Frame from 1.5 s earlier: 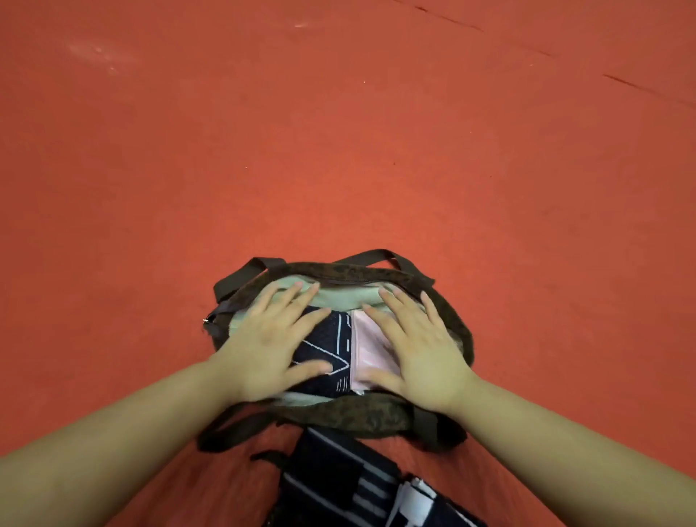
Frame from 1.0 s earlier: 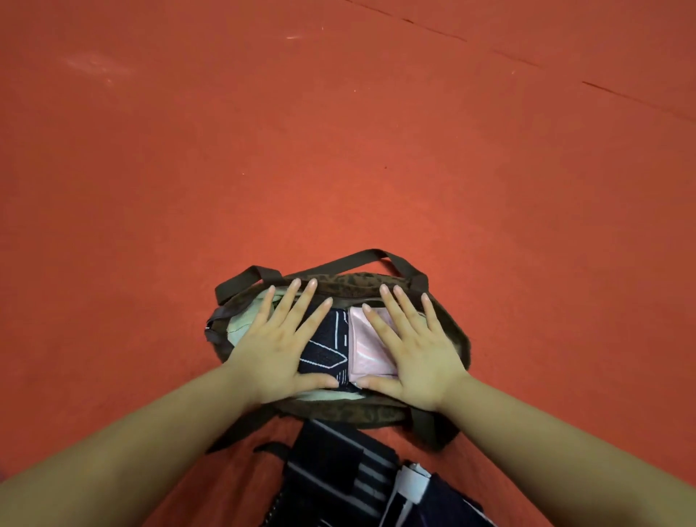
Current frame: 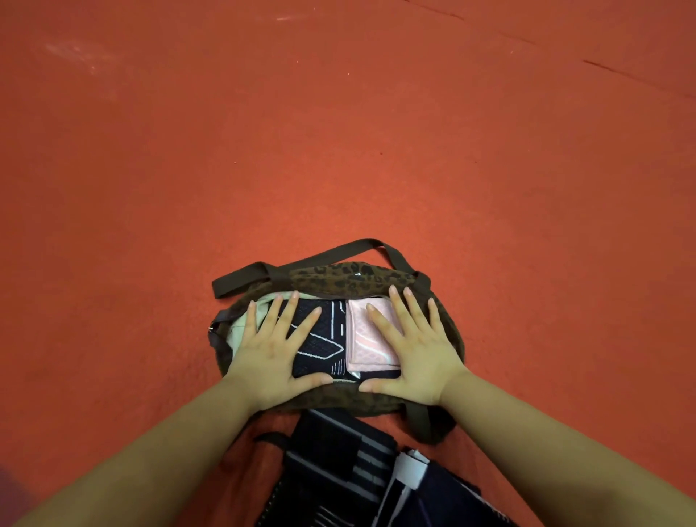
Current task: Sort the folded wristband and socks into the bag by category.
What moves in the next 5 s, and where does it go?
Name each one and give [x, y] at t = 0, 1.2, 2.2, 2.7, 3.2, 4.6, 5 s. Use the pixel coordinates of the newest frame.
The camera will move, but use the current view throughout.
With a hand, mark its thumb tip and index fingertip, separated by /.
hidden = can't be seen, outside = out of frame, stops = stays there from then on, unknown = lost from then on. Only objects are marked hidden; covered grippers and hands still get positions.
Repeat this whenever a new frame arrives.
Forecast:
navy folded sleeves with white tag: [440, 502] outside outside [434, 511] [374, 312] [393, 334] [391, 338]
left hand: [332, 371]/[312, 316] outside/[397, 459] outside [436, 525]/[429, 459] [351, 272]/[334, 252] [415, 346]/[392, 307] [397, 373]/[370, 307]
right hand: [361, 384]/[370, 301] outside outside [482, 444]/[434, 440] [398, 284]/[420, 263] [437, 309]/[451, 283] [398, 369]/[408, 331]

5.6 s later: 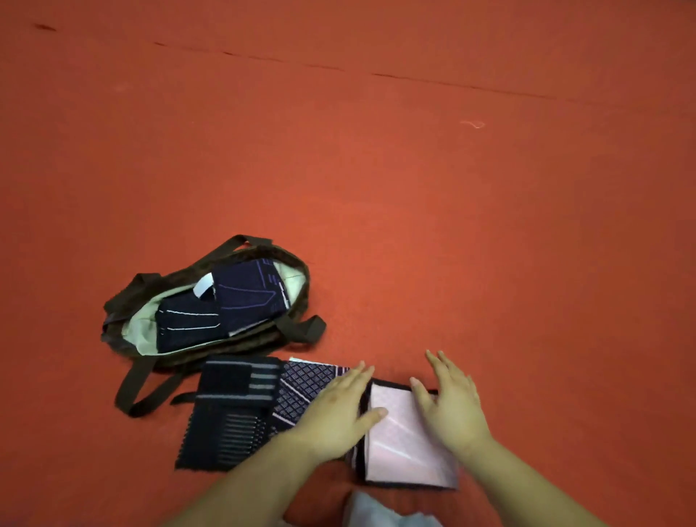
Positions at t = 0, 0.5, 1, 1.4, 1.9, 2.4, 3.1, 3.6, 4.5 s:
pink-topped stack of folded sleeves: [405, 437] [421, 458] [406, 453] [301, 365] [165, 303] [168, 311] [180, 310] stops
purple diamond-patterned folded sleeves: [302, 393] [302, 393] [302, 393] [302, 393] [302, 393] [302, 393] [302, 393] [313, 418] [252, 359]
left hand: [385, 403]/[374, 355] [390, 426]/[376, 373] [370, 416]/[352, 358] [277, 345]/[290, 349] [155, 304]/[154, 292] [168, 317]/[134, 299] [184, 319]/[177, 300] [304, 408]/[306, 347] [236, 320]/[231, 315]
right hand: [412, 377]/[427, 346] [423, 441]/[439, 410] [409, 413]/[397, 389] [323, 330]/[325, 335] [187, 283]/[215, 279] [185, 308]/[196, 274] [218, 327]/[222, 303] [325, 399]/[340, 365] [266, 331]/[273, 313]

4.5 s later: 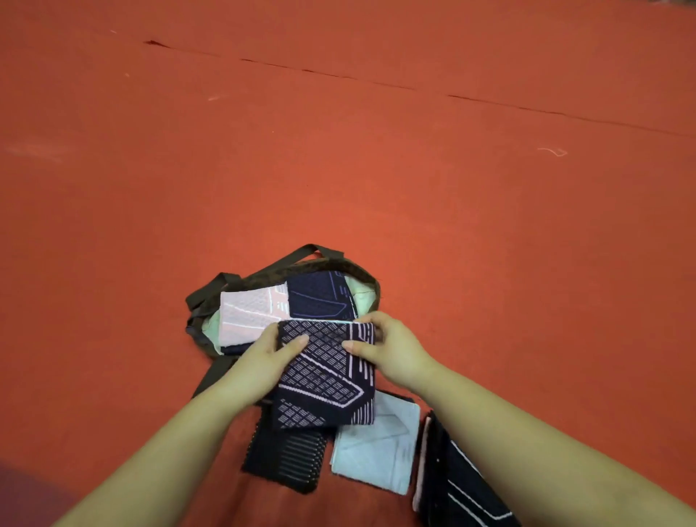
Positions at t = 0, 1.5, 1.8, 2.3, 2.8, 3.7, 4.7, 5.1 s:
purple diamond-patterned folded sleeves: [325, 373] [256, 312] [248, 309] stops
light blue folded sleeves: [376, 448] [376, 448] [376, 448] [369, 445] [371, 447] [317, 292] [326, 292] [326, 292]
left hand: [316, 332]/[306, 325] [257, 318]/[246, 290] [329, 381]/[329, 361] [368, 427]/[382, 375] [363, 435]/[354, 394] [308, 287]/[283, 258] [347, 331]/[336, 312] [474, 462]/[458, 402]
right hand: [342, 346]/[350, 329] [268, 324]/[275, 291] [356, 364]/[363, 338] [389, 429]/[401, 389] [382, 433]/[392, 406] [325, 284]/[336, 251] [384, 354]/[390, 342] [500, 462]/[522, 434]

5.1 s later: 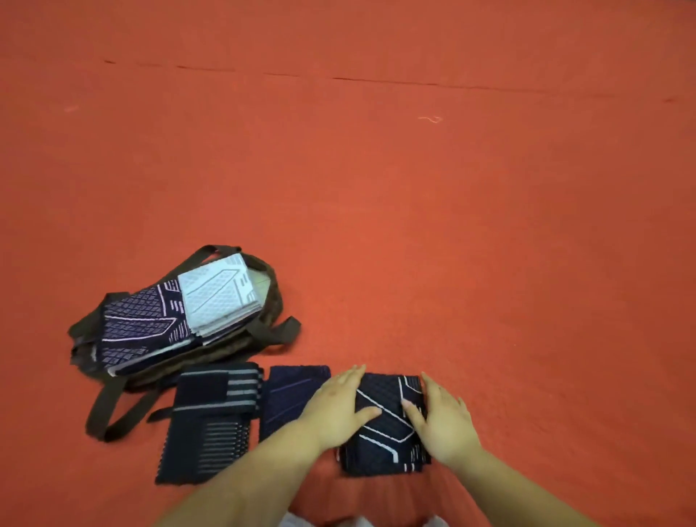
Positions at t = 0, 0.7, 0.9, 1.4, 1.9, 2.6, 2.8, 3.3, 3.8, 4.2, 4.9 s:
black folded sleeves with white lines: [385, 424] [378, 427] [366, 402] [327, 333] [292, 303] [170, 312] [139, 308] [140, 313] stops
navy folded sleeve with blue lines: [289, 400] [289, 400] [289, 400] [289, 400] [289, 400] [289, 400] [289, 400] [289, 400] [289, 400] [289, 400] [299, 411]
left hand: [380, 404]/[364, 357] [364, 418]/[333, 366] [342, 370]/[326, 358] [311, 307]/[333, 320] [277, 295]/[293, 293] [152, 307]/[124, 288] [117, 306]/[79, 293] [136, 319]/[120, 294] [142, 321]/[122, 298] [289, 397]/[290, 356] [303, 395]/[297, 368]
right hand: [403, 397]/[422, 369] [381, 403]/[390, 401] [371, 374]/[367, 377] [327, 310]/[337, 297] [294, 303]/[297, 292] [178, 304]/[195, 281] [150, 303]/[176, 264] [130, 320]/[153, 285] [159, 326]/[162, 292] [321, 371]/[328, 349] [313, 388]/[321, 355]

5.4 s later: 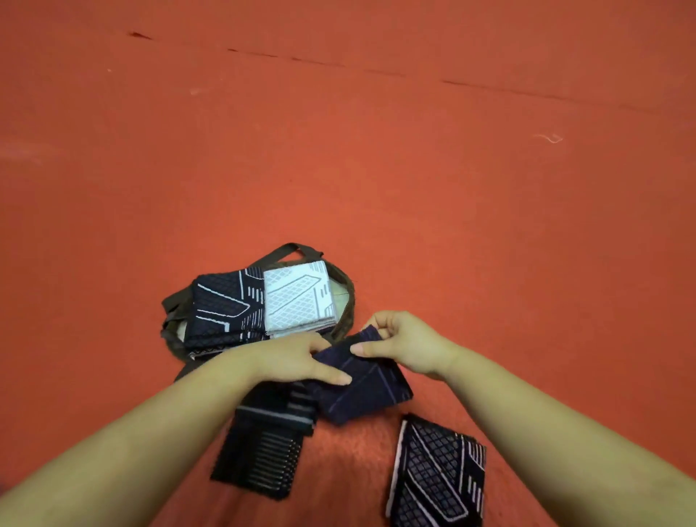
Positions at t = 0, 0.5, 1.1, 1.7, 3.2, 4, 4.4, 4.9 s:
navy folded sleeve with blue lines: [360, 377] [290, 282] [278, 285] [288, 292] [288, 292] hidden hidden hidden
purple diamond-patterned folded sleeves: [437, 476] [437, 476] [437, 476] [437, 476] [324, 354] [287, 291] [295, 290] [295, 290]
left hand: [351, 384]/[338, 376] [276, 266]/[260, 253] [293, 311]/[279, 279] [356, 379]/[357, 349] [299, 347]/[311, 343] [280, 308]/[263, 273] [288, 304]/[271, 274] [346, 302]/[355, 275]
right hand: [353, 355]/[365, 345] [314, 263]/[317, 239] [296, 297]/[304, 267] [384, 361]/[401, 329] [342, 319]/[343, 325] [285, 294]/[299, 264] [294, 298]/[305, 265] [366, 318]/[383, 288]

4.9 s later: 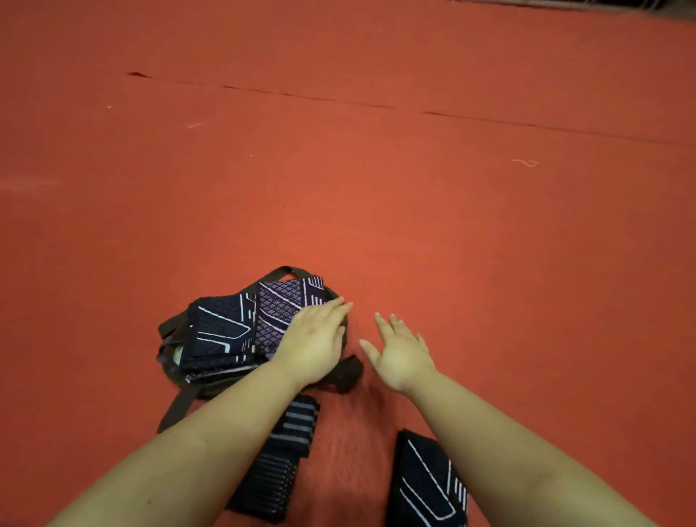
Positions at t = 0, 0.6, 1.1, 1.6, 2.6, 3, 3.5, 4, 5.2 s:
black folded sleeves with white lines: [426, 482] [422, 479] [426, 480] [396, 394] [227, 321] [215, 327] stops
black ribbed folded wristbands: [264, 485] [264, 485] [264, 485] [264, 485] [264, 485] [264, 485] [264, 485] [264, 485] [311, 489]
left hand: [342, 322]/[350, 297] [413, 470]/[406, 462] [415, 467]/[417, 469] [377, 387]/[392, 387] [205, 323]/[191, 297] [203, 325]/[179, 293] [220, 338]/[211, 304] [206, 342]/[216, 326] [296, 483]/[299, 493]
right hand: [361, 338]/[377, 309] [441, 462]/[468, 457] [435, 461]/[443, 466] [406, 362]/[399, 371] [224, 301]/[252, 285] [221, 333]/[224, 292] [231, 338]/[243, 298] [247, 352]/[254, 319] [316, 478]/[330, 478]

